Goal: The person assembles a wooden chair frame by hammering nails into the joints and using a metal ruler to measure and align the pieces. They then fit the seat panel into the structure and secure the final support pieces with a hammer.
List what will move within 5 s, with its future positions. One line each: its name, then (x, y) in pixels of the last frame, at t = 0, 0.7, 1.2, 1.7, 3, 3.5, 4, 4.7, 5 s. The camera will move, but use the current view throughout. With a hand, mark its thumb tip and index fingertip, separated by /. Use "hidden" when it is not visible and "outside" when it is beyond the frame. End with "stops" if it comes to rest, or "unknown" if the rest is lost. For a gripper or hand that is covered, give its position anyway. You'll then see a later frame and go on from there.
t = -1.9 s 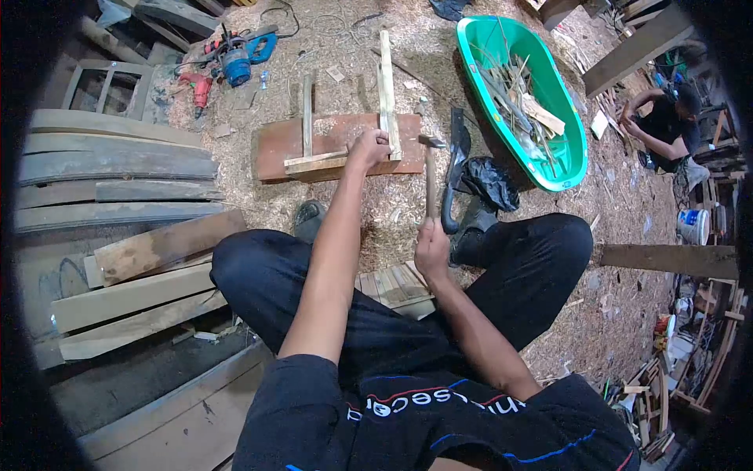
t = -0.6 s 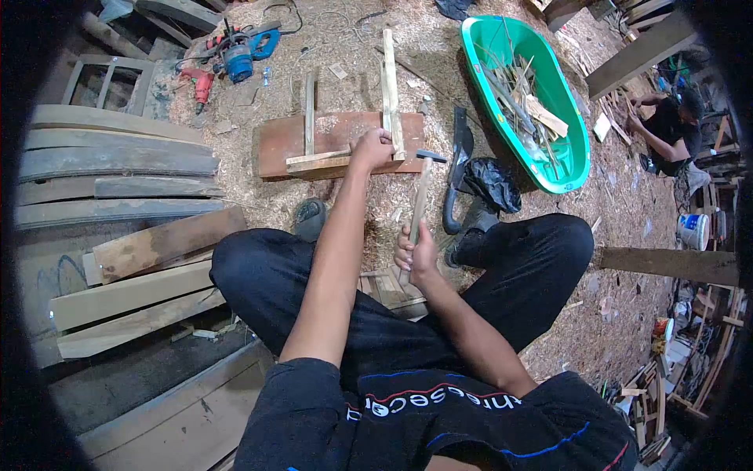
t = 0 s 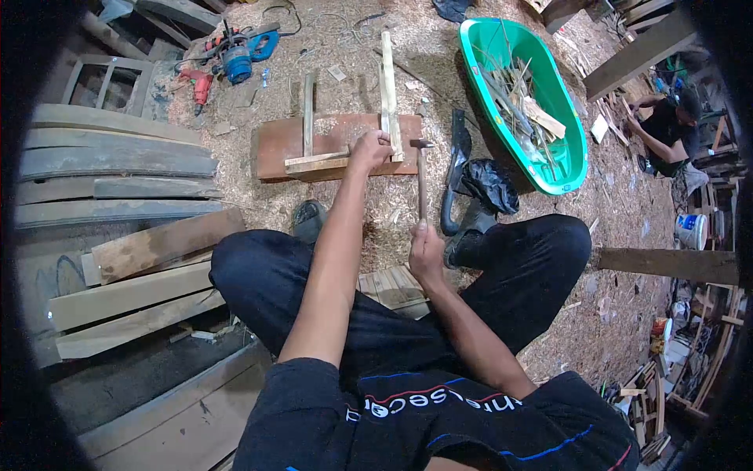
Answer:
wooden-handled hammer: (422, 186) (431, 188) (425, 189) (430, 189) (440, 182) (448, 169) (465, 87) (477, 68) (440, 93)
wooden chair frame with legs: (348, 139) (348, 139) (348, 138) (348, 140) (348, 139) (346, 132) (343, 127) (362, 31) (338, 101)
left hand: (393, 152)/(390, 144) (391, 152)/(388, 145) (394, 148)/(389, 141) (392, 149)/(389, 142) (391, 159)/(390, 145) (387, 164)/(374, 140) (366, 122)/(332, 96) (380, 56)/(359, 31) (395, 71)/(380, 75)
right hand: (422, 223)/(417, 233) (426, 225)/(421, 234) (424, 223)/(422, 231) (427, 222)/(423, 231) (425, 208)/(426, 218) (426, 204)/(429, 206) (446, 106)/(450, 124) (448, 80)/(452, 67) (413, 103)/(412, 97)

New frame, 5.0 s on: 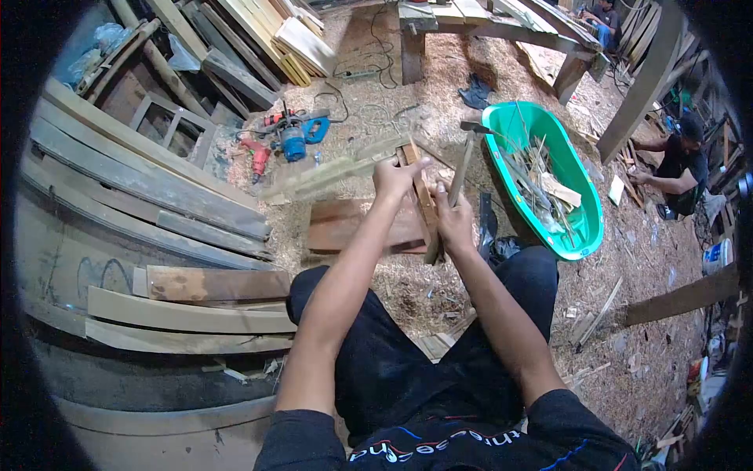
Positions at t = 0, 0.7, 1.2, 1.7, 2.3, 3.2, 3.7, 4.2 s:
wooden-handled hammer: (459, 179) (444, 234) (460, 212) (464, 195) (461, 195) (463, 186) (458, 202) (452, 219)
wooden chair frame with legs: (382, 186) (399, 237) stops
left hand: (425, 162)/(414, 166) (431, 208)/(424, 220) (428, 201)/(426, 193) (428, 201)/(428, 195) (425, 201)/(428, 195) (426, 200)/(428, 194) (425, 201)/(426, 193) (385, 191)/(380, 198)
right hand: (439, 188)/(438, 183) (436, 258)/(438, 250) (458, 220)/(460, 224) (473, 205)/(475, 213) (469, 201)/(470, 208) (471, 197)/(471, 197) (464, 225)/(468, 218) (454, 242)/(459, 240)

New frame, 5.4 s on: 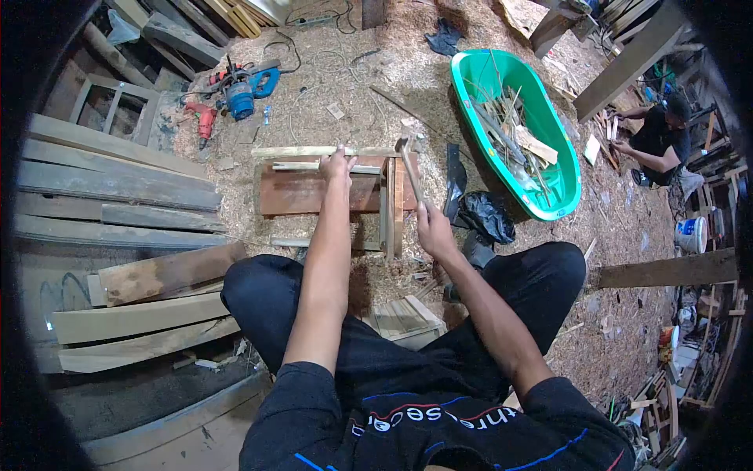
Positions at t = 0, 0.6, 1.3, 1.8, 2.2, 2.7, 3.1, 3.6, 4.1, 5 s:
wooden-handled hammer: (414, 180) (416, 177) (422, 157) (414, 180) (417, 161) (413, 178) (422, 159) (419, 177) stops
right hand: (424, 204)/(422, 201) (424, 205)/(422, 208) (424, 192)/(423, 189) (424, 203)/(423, 211) (422, 192)/(418, 206) (418, 201)/(421, 211) (419, 191)/(420, 195) (423, 204)/(425, 215) stops

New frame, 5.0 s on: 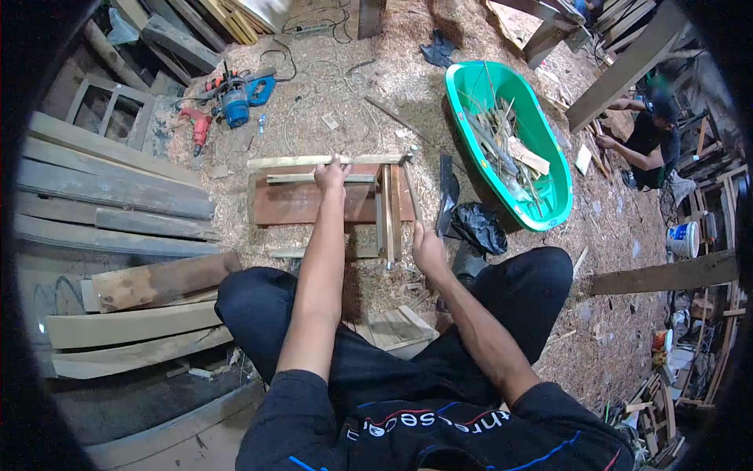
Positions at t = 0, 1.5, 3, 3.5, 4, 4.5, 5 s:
wooden-handled hammer: (413, 192) (447, 118) (415, 141) (412, 170) (359, 188) (373, 201) (447, 148)
wooden chair frame with legs: (359, 204) (342, 124) (339, 103) (292, 125) (256, 127) (268, 126) (317, 129)
left hand: (337, 154)/(334, 156) (329, 177)/(355, 141) (205, 92)/(235, 75) (201, 82)/(224, 81) (220, 81)/(226, 91) (224, 82)/(229, 84) (182, 118)/(195, 106)
right hand: (418, 222)/(417, 231) (432, 133)/(422, 135) (403, 124)/(389, 133) (404, 189)/(402, 200) (380, 243)/(386, 247) (389, 243)/(389, 249) (430, 153)/(418, 155)

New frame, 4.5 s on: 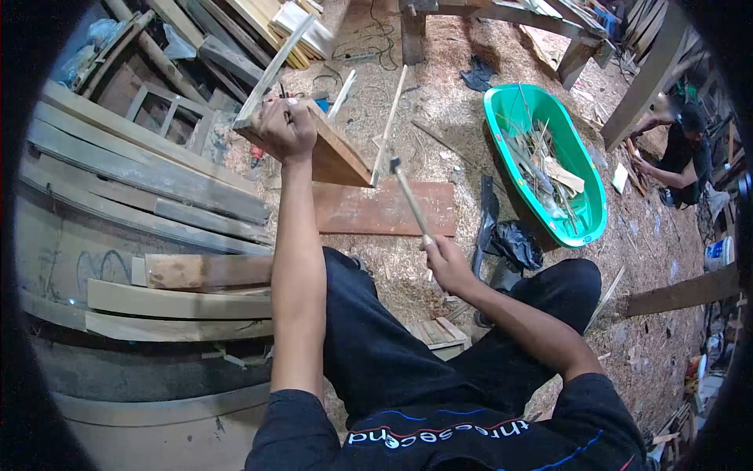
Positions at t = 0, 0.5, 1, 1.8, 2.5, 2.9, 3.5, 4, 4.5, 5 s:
wooden-handled hammer: (413, 205) (478, 161) (446, 166) (506, 123) (487, 116) (490, 111) (460, 99) (467, 105) (460, 105) (457, 106)
wooden chair frame with legs: (327, 135) (365, 142) (380, 161) (382, 115) (404, 137) (403, 122) (385, 118) (395, 117) (390, 121) (392, 128)
left hand: (292, 98)/(295, 100) (255, 124)/(265, 116) (273, 131)/(303, 126) (324, 134)/(329, 129) (343, 141)/(351, 151) (340, 127)/(346, 132) (326, 118)/(334, 118) (335, 117)/(346, 120) (327, 118)/(340, 126) (331, 118)/(347, 127)
right hand: (425, 242)/(426, 249) (462, 165)/(454, 168) (432, 170)/(420, 175) (484, 132)/(480, 127) (475, 142)/(472, 134) (476, 133)/(471, 137) (451, 123)/(450, 129) (457, 127)/(456, 126) (450, 129)/(448, 124) (448, 131)/(446, 136)

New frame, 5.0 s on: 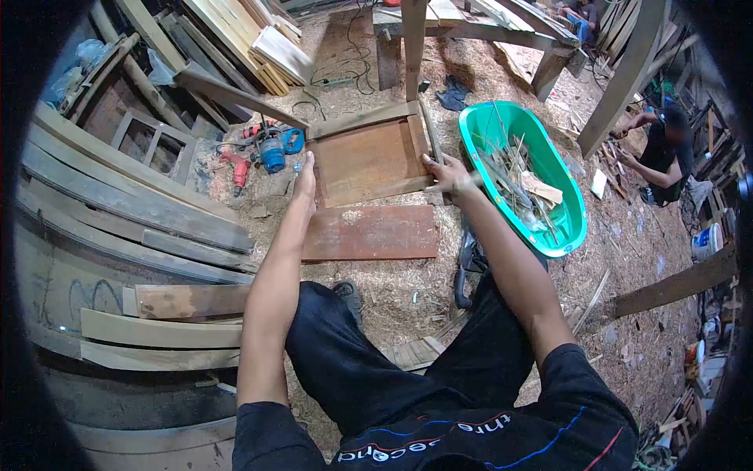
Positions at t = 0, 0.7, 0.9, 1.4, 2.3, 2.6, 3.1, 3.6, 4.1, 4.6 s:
wooden-handled hammer: (431, 133) (450, 160) (447, 184) (457, 220) (528, 193) (536, 186) (563, 168) (550, 128) (484, 101) (498, 108)
wooden chair frame with legs: (368, 157) (379, 171) (382, 189) (390, 225) (389, 217) stops
long flat grey strip: hidden hidden hidden hidden (511, 169) (513, 169) (520, 133) (424, 109) (343, 145) (362, 135)
left hand: (309, 151)/(325, 158) (329, 177)/(336, 181) (334, 192)/(343, 194) (347, 231)/(347, 228) (479, 197)/(479, 182) (499, 203)/(501, 192) (471, 174)/(472, 158) (354, 98)/(356, 95) (249, 163)/(247, 146) (250, 152)/(256, 146)
right hand: (422, 158)/(421, 162) (438, 165)/(431, 171) (436, 185)/(427, 189) (437, 230)/(433, 230) (513, 207)/(515, 212) (522, 201)/(528, 201) (541, 174)/(540, 174) (522, 138)/(515, 137) (458, 130)/(458, 129) (471, 123)/(468, 129)

